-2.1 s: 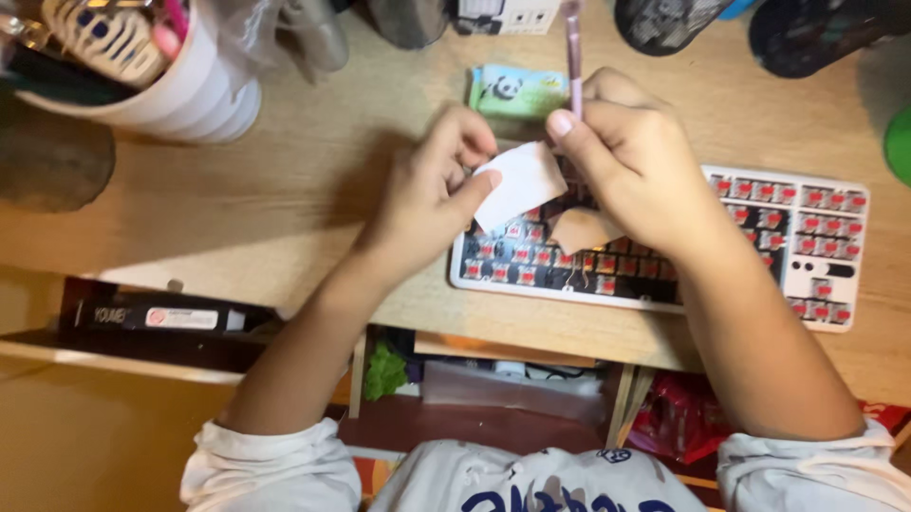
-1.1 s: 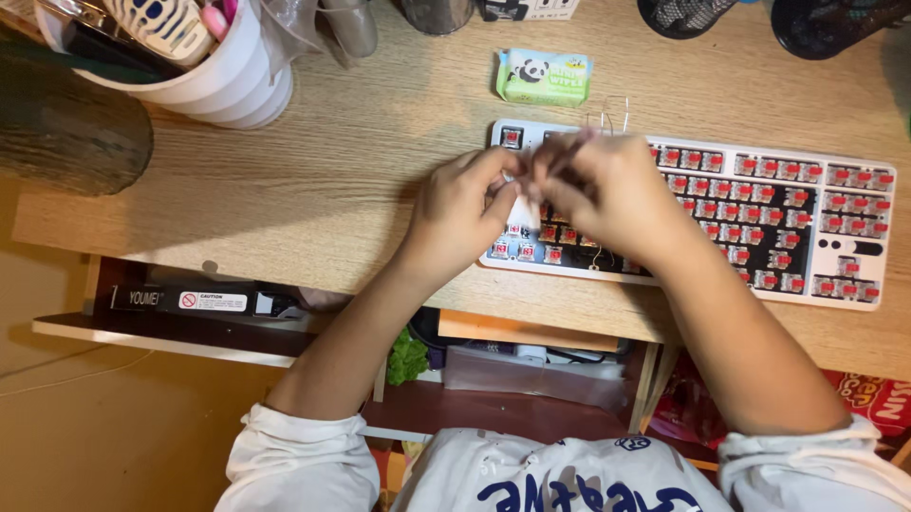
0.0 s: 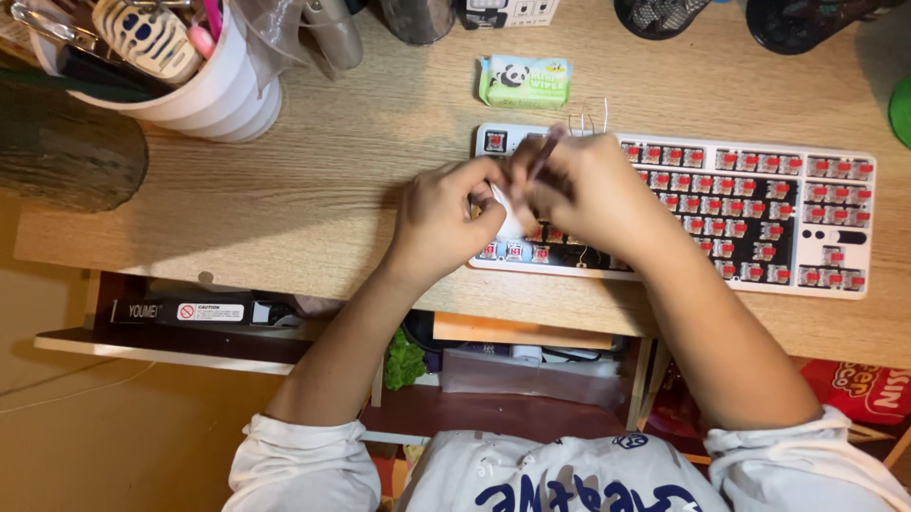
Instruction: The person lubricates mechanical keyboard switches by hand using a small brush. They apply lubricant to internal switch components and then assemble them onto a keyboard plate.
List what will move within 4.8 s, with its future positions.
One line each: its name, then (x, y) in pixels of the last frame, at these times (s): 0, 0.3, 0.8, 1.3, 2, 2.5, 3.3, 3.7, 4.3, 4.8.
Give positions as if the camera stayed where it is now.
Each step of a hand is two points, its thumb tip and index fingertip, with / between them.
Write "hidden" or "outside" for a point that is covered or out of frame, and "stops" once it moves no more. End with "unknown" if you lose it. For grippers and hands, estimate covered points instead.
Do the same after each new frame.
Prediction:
small pink brush: (541, 156) (554, 151) (593, 123) (524, 165) (515, 158) (567, 115) (585, 89) (578, 116) (535, 180) (544, 179)
folded white wipe: (510, 213) (517, 214) (522, 180) (494, 220) (493, 220) (505, 174) (513, 183) (502, 198) (488, 226) (502, 217)
left hand: (501, 204)/(498, 187) (500, 212)/(497, 193) (501, 180)/(489, 181) (483, 208)/(469, 203) (486, 207)/(469, 203) (484, 175)/(472, 174) (492, 176)/(481, 179) (480, 198)/(482, 179) (477, 234)/(483, 224) (496, 210)/(481, 209)
right hand: (521, 193)/(521, 185) (524, 187)/(522, 178) (540, 164)/(552, 145) (501, 195)/(504, 188) (499, 195)/(501, 186) (521, 154)/(532, 140) (536, 146)/(538, 127) (528, 163)/(534, 147) (509, 209)/(508, 203) (524, 209)/(530, 194)

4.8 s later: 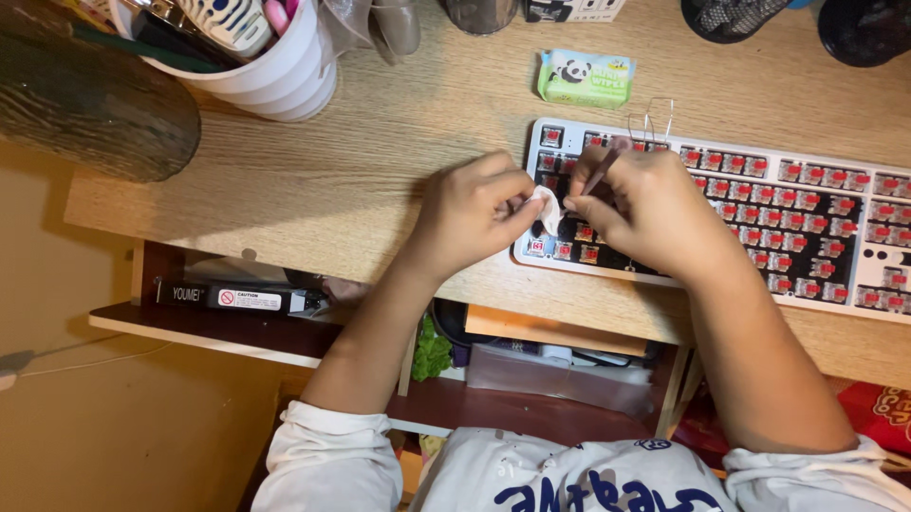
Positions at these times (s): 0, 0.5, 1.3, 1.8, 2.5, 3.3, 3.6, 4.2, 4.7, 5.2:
small pink brush: (598, 172) (581, 170) (595, 169) (614, 133) (624, 99) (583, 119) (613, 98) (609, 135) (599, 111) (703, 118)
folded white wipe: (548, 209) (545, 211) (565, 213) (562, 196) (545, 163) (544, 152) (524, 180) (506, 178) (507, 165) (495, 163)
small white wipe piece: (701, 204) (701, 204) (701, 204) (701, 204) (701, 204) (701, 204) (701, 204) hidden hidden (650, 204)
left hand: (542, 201)/(526, 199) (537, 198)/(529, 190) (545, 206)/(537, 195) (547, 188)/(532, 184) (529, 157)/(516, 162) (532, 168)/(528, 158) (519, 169)/(532, 162) (519, 189)/(520, 171) (513, 184)/(510, 181) (622, 180)/(622, 169)
right hand: (572, 202)/(581, 186) (556, 203)/(565, 191) (581, 202)/(580, 180) (564, 176)/(571, 167) (598, 127)/(585, 115) (566, 163)/(570, 161) (593, 127)/(584, 138) (577, 181)/(579, 160) (577, 166)/(568, 113) (686, 171)/(698, 119)

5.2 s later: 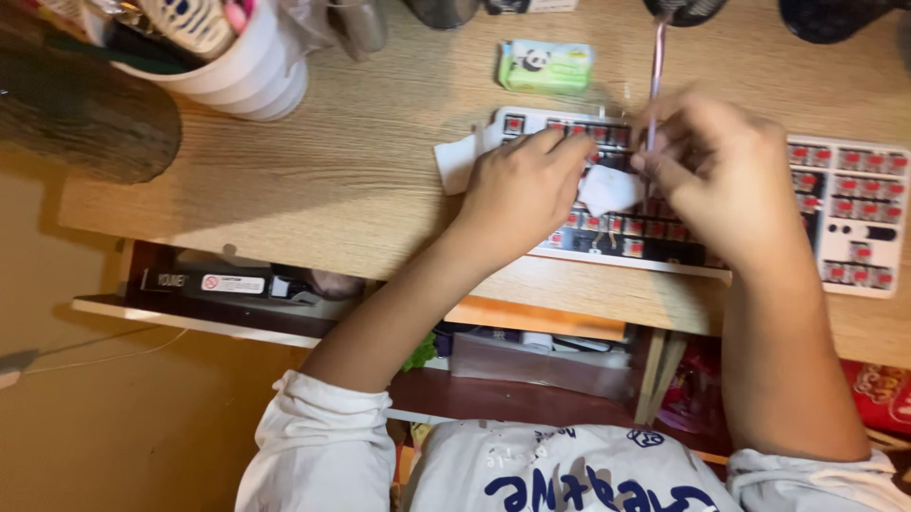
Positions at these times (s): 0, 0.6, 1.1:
small pink brush: (653, 102) (673, 158) (674, 132)
small white wipe piece: (609, 189) (660, 185) (657, 179)
left hand: (583, 168)/(583, 157) (635, 164)/(624, 145) (604, 175)/(594, 143)
right hand: (642, 156)/(648, 104) (674, 197)/(685, 179) (653, 209)/(677, 169)

